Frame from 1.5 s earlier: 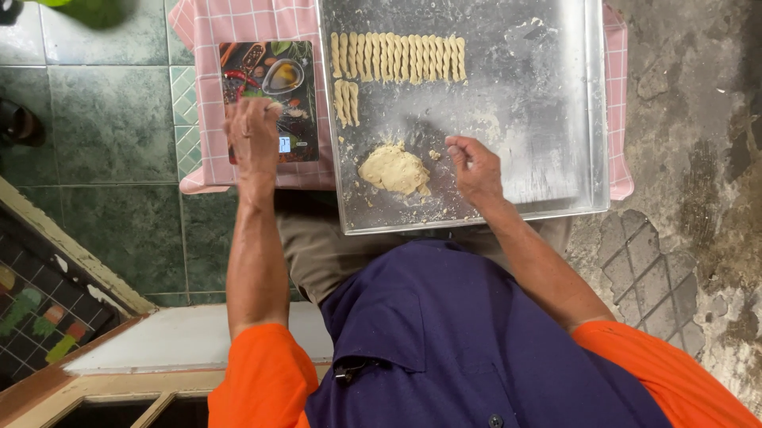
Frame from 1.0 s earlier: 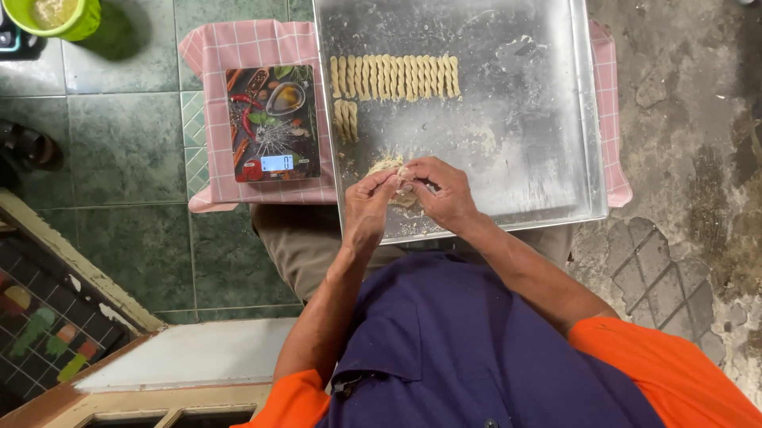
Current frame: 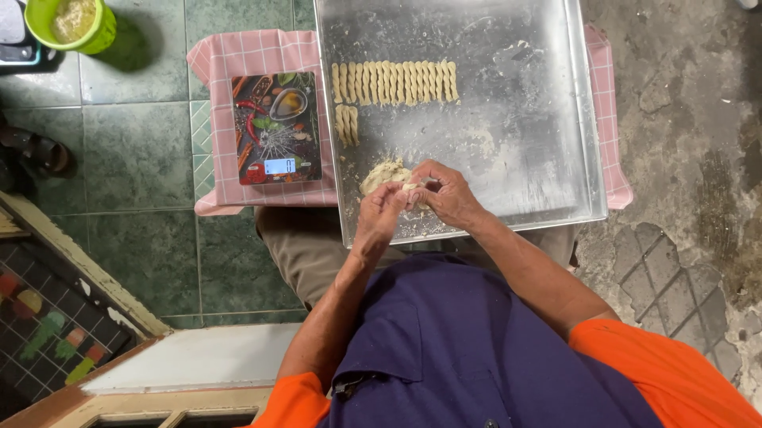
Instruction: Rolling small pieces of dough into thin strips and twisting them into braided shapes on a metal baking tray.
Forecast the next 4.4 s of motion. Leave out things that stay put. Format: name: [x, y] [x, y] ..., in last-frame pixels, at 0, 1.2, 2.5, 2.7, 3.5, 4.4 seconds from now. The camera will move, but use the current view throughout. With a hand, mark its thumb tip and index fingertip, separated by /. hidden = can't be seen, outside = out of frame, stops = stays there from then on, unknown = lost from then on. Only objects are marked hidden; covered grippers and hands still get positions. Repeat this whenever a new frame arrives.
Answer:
small piece of dough: [408, 187] [414, 178] [419, 185] [419, 178] [457, 171] hidden
left hand: [407, 191]/[411, 187] [416, 180]/[411, 179] [412, 173]/[418, 195] [422, 180]/[425, 182] [437, 196]/[432, 170] [421, 189]/[426, 188]
right hand: [402, 197]/[406, 184] [416, 183]/[413, 175] [422, 181]/[417, 176] [426, 172]/[419, 174] [454, 176]/[453, 168] [440, 154]/[453, 112]

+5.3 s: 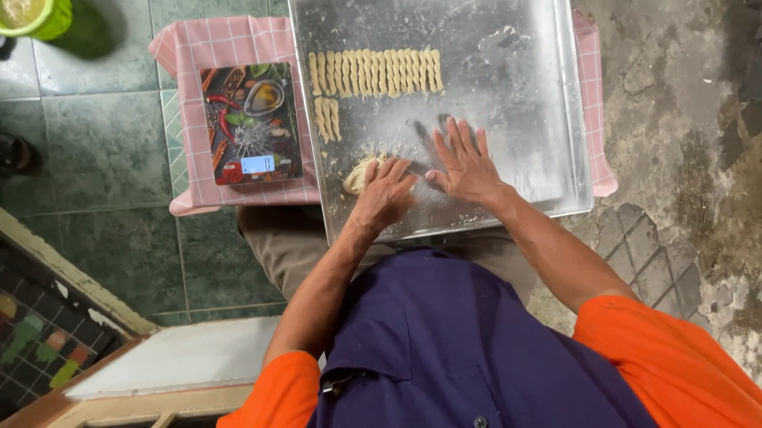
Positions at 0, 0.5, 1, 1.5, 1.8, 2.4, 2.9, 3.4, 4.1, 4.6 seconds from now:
left hand: [413, 199]/[412, 183] [414, 190]/[417, 168] [394, 187]/[402, 182] [402, 187]/[404, 180] [404, 186]/[406, 183] [414, 195]/[411, 177] [412, 196]/[409, 181] stops
right hand: [425, 176]/[432, 130] [442, 77]/[459, 37] [438, 112]/[458, 72] [413, 153]/[427, 102] [435, 112]/[454, 69] [424, 153]/[438, 109] [456, 73]/[474, 32] [422, 147]/[426, 105] [415, 179]/[417, 133] [431, 106]/[440, 60]

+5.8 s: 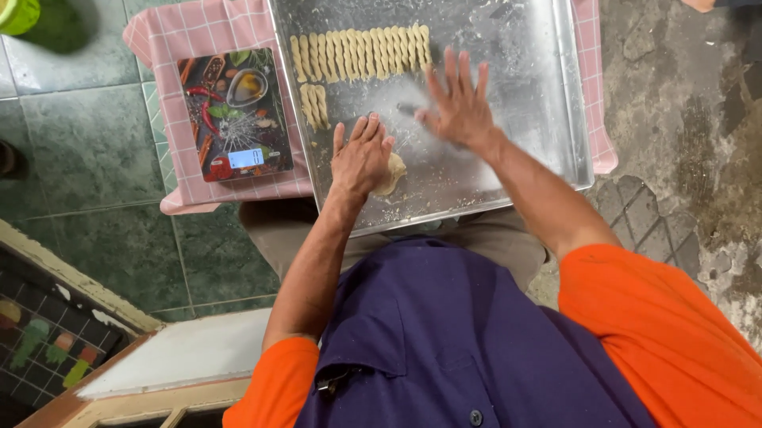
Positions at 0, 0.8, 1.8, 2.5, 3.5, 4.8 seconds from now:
right hand: [414, 113]/[426, 62] [414, 94]/[421, 39] [413, 133]/[410, 92] [413, 124]/[427, 78] [427, 61]/[437, 12] [404, 105]/[423, 50]

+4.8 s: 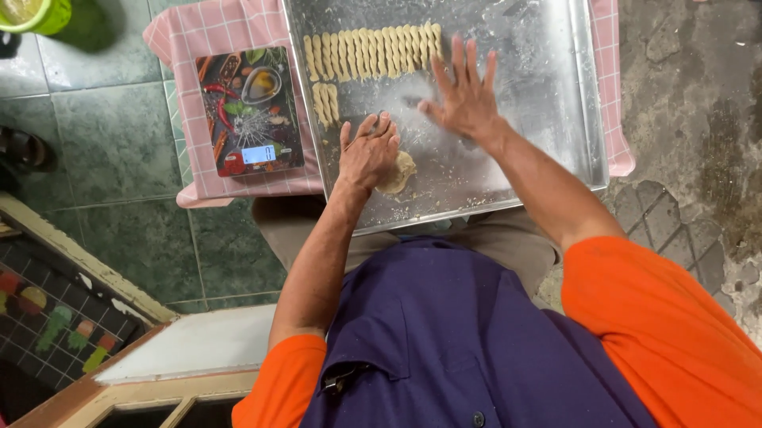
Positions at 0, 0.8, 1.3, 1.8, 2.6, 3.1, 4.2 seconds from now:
small piece of dough: hidden [448, 119] [490, 136] [481, 113] stops
right hand: [415, 104]/[435, 49] [436, 85]/[448, 40] [414, 139]/[418, 93] unknown

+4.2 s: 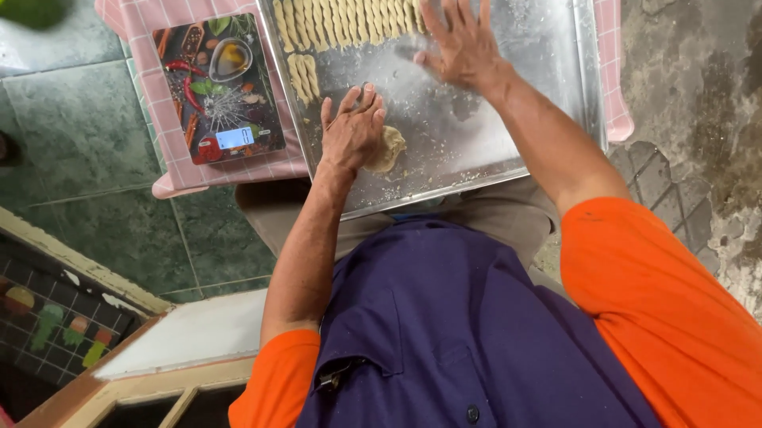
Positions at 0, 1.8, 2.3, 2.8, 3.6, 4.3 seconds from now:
small piece of dough: [476, 91] [476, 91] [463, 119] [519, 99] [484, 111] [484, 111]

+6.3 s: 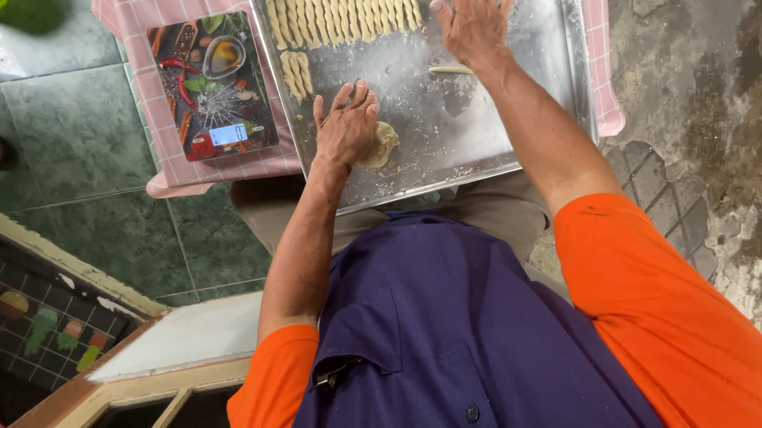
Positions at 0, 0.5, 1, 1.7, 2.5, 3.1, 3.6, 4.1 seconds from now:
small piece of dough: hidden [437, 80] [452, 77] [473, 72] [462, 80] [442, 101] [430, 115] [421, 124]
left hand: [372, 108]/[376, 99] [375, 112]/[375, 99] [375, 109]/[378, 100] [373, 103]/[378, 96] [412, 76]/[422, 63] [416, 109]/[417, 90] [410, 115]/[406, 94] [402, 122]/[399, 105]

